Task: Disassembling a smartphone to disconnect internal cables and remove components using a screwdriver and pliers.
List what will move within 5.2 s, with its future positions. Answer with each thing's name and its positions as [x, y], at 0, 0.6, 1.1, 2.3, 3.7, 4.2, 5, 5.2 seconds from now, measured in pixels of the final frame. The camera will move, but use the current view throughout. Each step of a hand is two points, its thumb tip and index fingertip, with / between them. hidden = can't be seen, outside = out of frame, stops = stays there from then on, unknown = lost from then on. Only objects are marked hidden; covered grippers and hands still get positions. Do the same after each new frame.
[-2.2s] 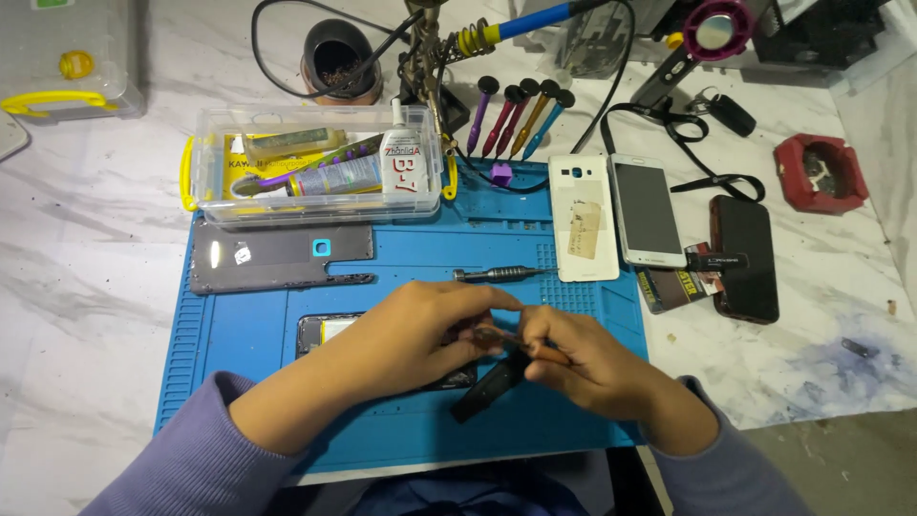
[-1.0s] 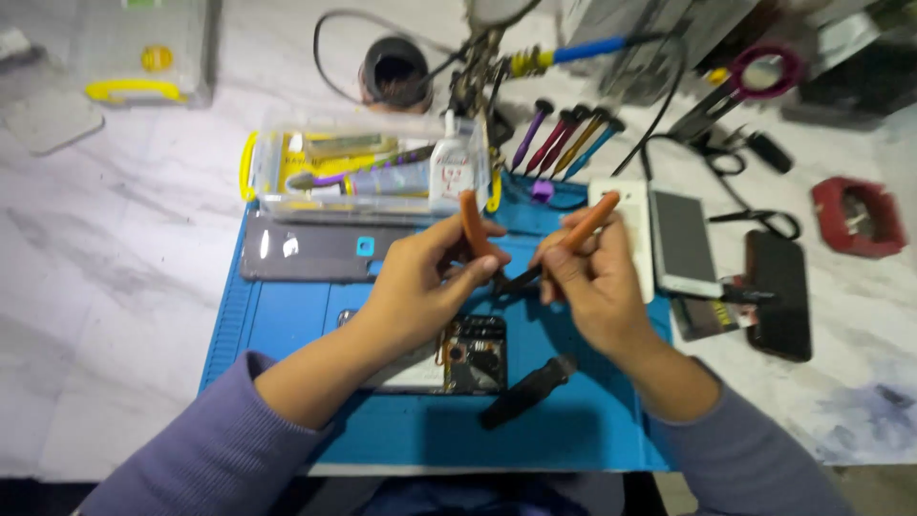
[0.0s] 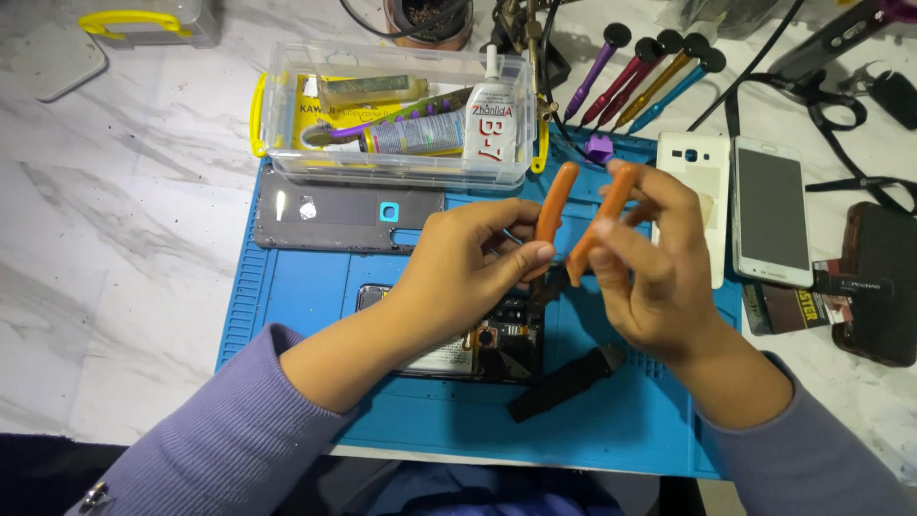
orange-handled cutting pliers: [573, 241] [551, 325] [554, 304] [566, 248] [556, 275] [550, 277] [538, 257] [546, 259]
opened smartphone with exposed battery: [451, 341] [451, 341] [451, 341] [438, 330] stops
left hand: [553, 248]/[556, 243] [562, 307]/[540, 264] [545, 261]/[553, 240] [477, 378]/[558, 273] [466, 338]/[529, 266] [471, 364]/[533, 265] stops
right hand: [600, 248]/[601, 231] [554, 364]/[575, 343] [579, 316]/[570, 305] [595, 230]/[605, 254] [595, 256]/[592, 281] [570, 267]/[548, 271] [530, 237]/[568, 240] [542, 239]/[579, 244]

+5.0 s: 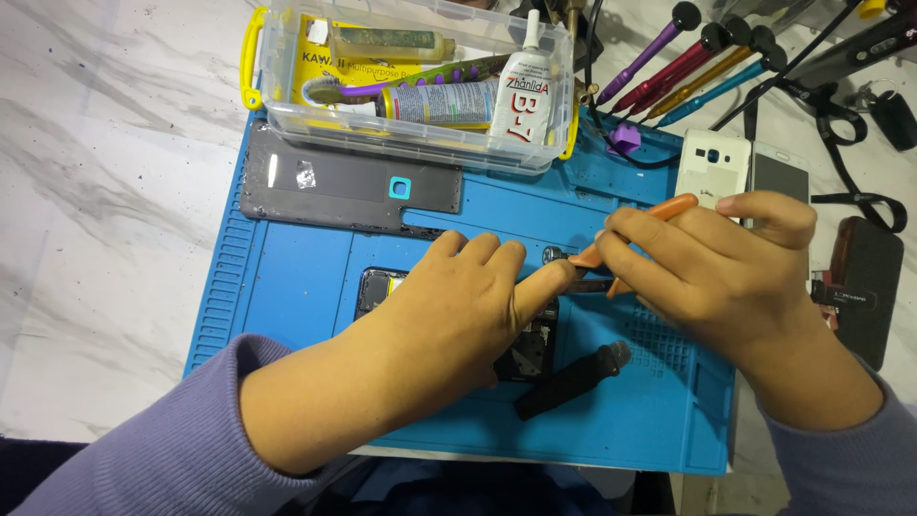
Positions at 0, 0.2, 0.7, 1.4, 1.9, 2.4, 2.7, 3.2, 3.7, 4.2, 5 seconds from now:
orange-handled cutting pliers: [613, 261] [615, 262] [639, 279] [685, 349] [710, 346] [741, 342] stops
dark metal precision screwdriver: [570, 258] [570, 258] [570, 258] [570, 258] [590, 251] [637, 284] [643, 293] [639, 290] [641, 307] [620, 301] [622, 300]
left hand: [487, 358]/[575, 257] [485, 365]/[574, 262] [480, 371]/[554, 273] [537, 340]/[539, 268] [542, 257]/[569, 227] [574, 283]/[632, 274] [585, 286]/[634, 284] [590, 286]/[637, 278] [586, 291]/[649, 285] [571, 308]/[660, 253] [586, 316]/[641, 241]
right hand: [576, 232]/[615, 238] [587, 235]/[624, 243] [663, 233]/[684, 274] [676, 355]/[718, 292] [618, 254]/[609, 236] [585, 306]/[664, 266] [587, 310]/[665, 286] [581, 312]/[660, 283] [580, 307]/[638, 267] [583, 307]/[588, 280] [588, 314]/[648, 276]

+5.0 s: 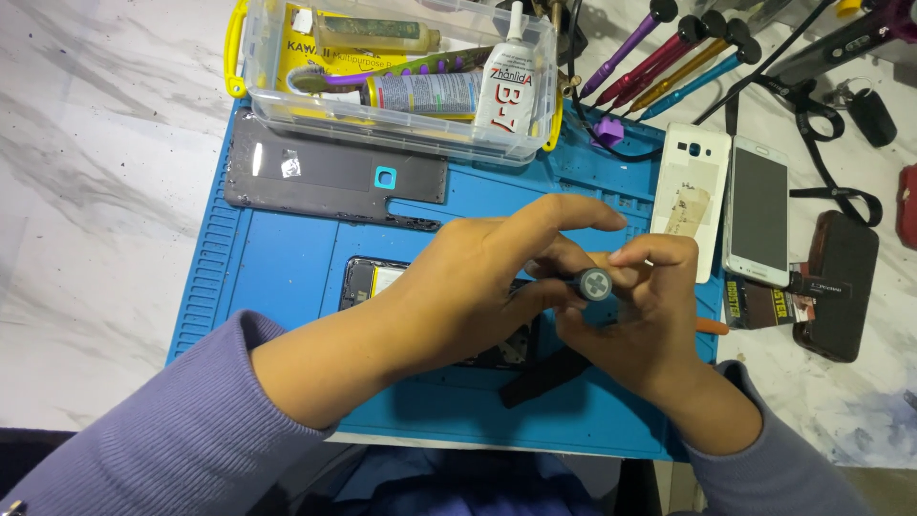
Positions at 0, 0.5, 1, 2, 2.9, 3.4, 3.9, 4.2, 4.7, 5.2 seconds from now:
dark metal precision screwdriver: [587, 284] [587, 282] [583, 289] [595, 263] [586, 287] [600, 280] [586, 281] [598, 270] [585, 285] [593, 279]
left hand: [558, 303]/[607, 228] [562, 304]/[624, 225] [570, 317]/[611, 245] [579, 281]/[608, 211] [584, 303]/[568, 267] [586, 299]/[583, 248] [599, 289]/[562, 271] [582, 287]/[579, 243] [577, 308]/[608, 248] [588, 310]/[591, 236]
right hand: [563, 303]/[619, 264] [557, 295]/[616, 262] [546, 297]/[580, 271] [564, 290]/[609, 255] [569, 294]/[605, 264] [559, 309]/[607, 257] [570, 286]/[610, 269] [559, 296]/[611, 256] [575, 295]/[624, 271] [564, 297]/[572, 274]

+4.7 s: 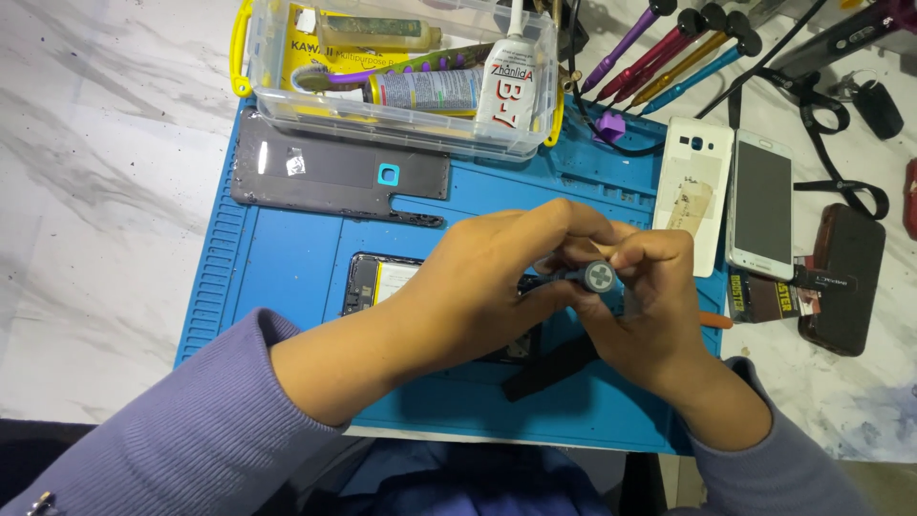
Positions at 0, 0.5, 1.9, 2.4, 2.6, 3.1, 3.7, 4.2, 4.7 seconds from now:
dark metal precision screwdriver: [582, 278] [590, 272] [628, 237] [662, 239] [683, 241] [680, 250] [670, 248] [663, 243] [672, 230]
opened smartphone with exposed battery: [441, 310] [441, 310] [454, 316] [467, 312] [476, 313] [476, 314] [471, 314] [465, 314] [461, 310]
left hand: [574, 301]/[604, 240] [585, 302]/[587, 229] [424, 395]/[507, 273] [441, 307]/[514, 283] [442, 313]/[532, 296] [420, 320]/[526, 306] [419, 309]/[516, 296] [403, 329]/[497, 273] [396, 272]/[412, 259]
right hand: [573, 289]/[621, 264] [562, 290]/[570, 267] [613, 251]/[678, 200] [638, 253]/[724, 210] [653, 251]/[755, 213] [642, 271]/[743, 224] [635, 268]/[735, 223] [631, 251]/[712, 201] [636, 233]/[642, 223]

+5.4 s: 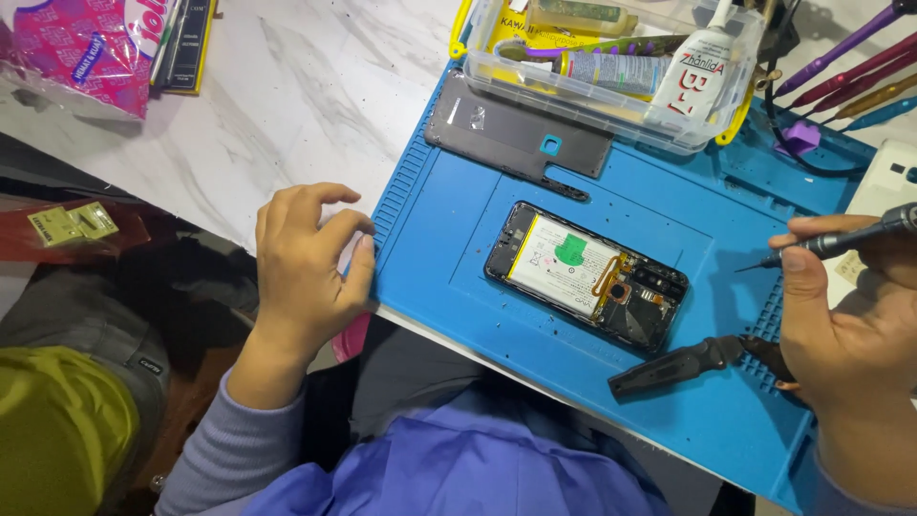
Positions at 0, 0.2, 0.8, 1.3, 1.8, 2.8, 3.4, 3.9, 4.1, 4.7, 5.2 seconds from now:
dark metal precision screwdriver: [838, 242] [841, 240] [842, 247] [836, 245] [829, 242] [826, 247] [825, 247] [826, 246] [822, 246] [819, 247] [815, 250]
left hand: [364, 240]/[367, 238] [381, 258]/[420, 243] [466, 292]/[489, 330] [506, 315]/[501, 346] [543, 373]/[515, 372] [510, 275]/[506, 303] [515, 271]/[498, 294] [458, 219]/[474, 245] [417, 194]/[425, 213] [475, 219]/[496, 241] [556, 238]/[547, 263]
right hand: [788, 236]/[803, 232] [784, 238]/[805, 233] [790, 247]/[906, 212] [784, 244]/[901, 217] [786, 244]/[898, 227] [779, 252]/[887, 225] [780, 253]/[887, 231] [775, 258]/[885, 225] [775, 255]/[884, 226] [771, 253]/[873, 229] [767, 260]/[869, 236]

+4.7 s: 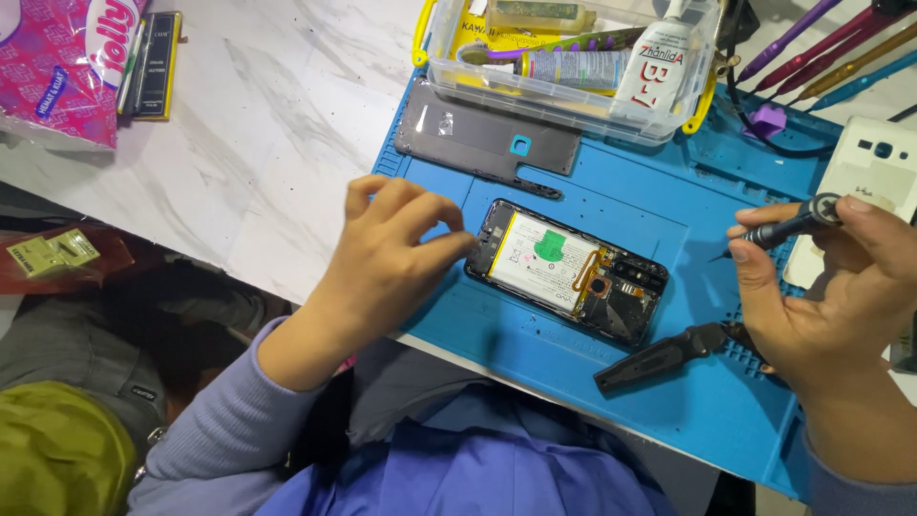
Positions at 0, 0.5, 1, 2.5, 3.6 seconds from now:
left hand: [442, 226]/[464, 246] [526, 239]/[518, 264] [525, 233]/[507, 263] [453, 271]/[443, 292] [469, 286]/[472, 319]

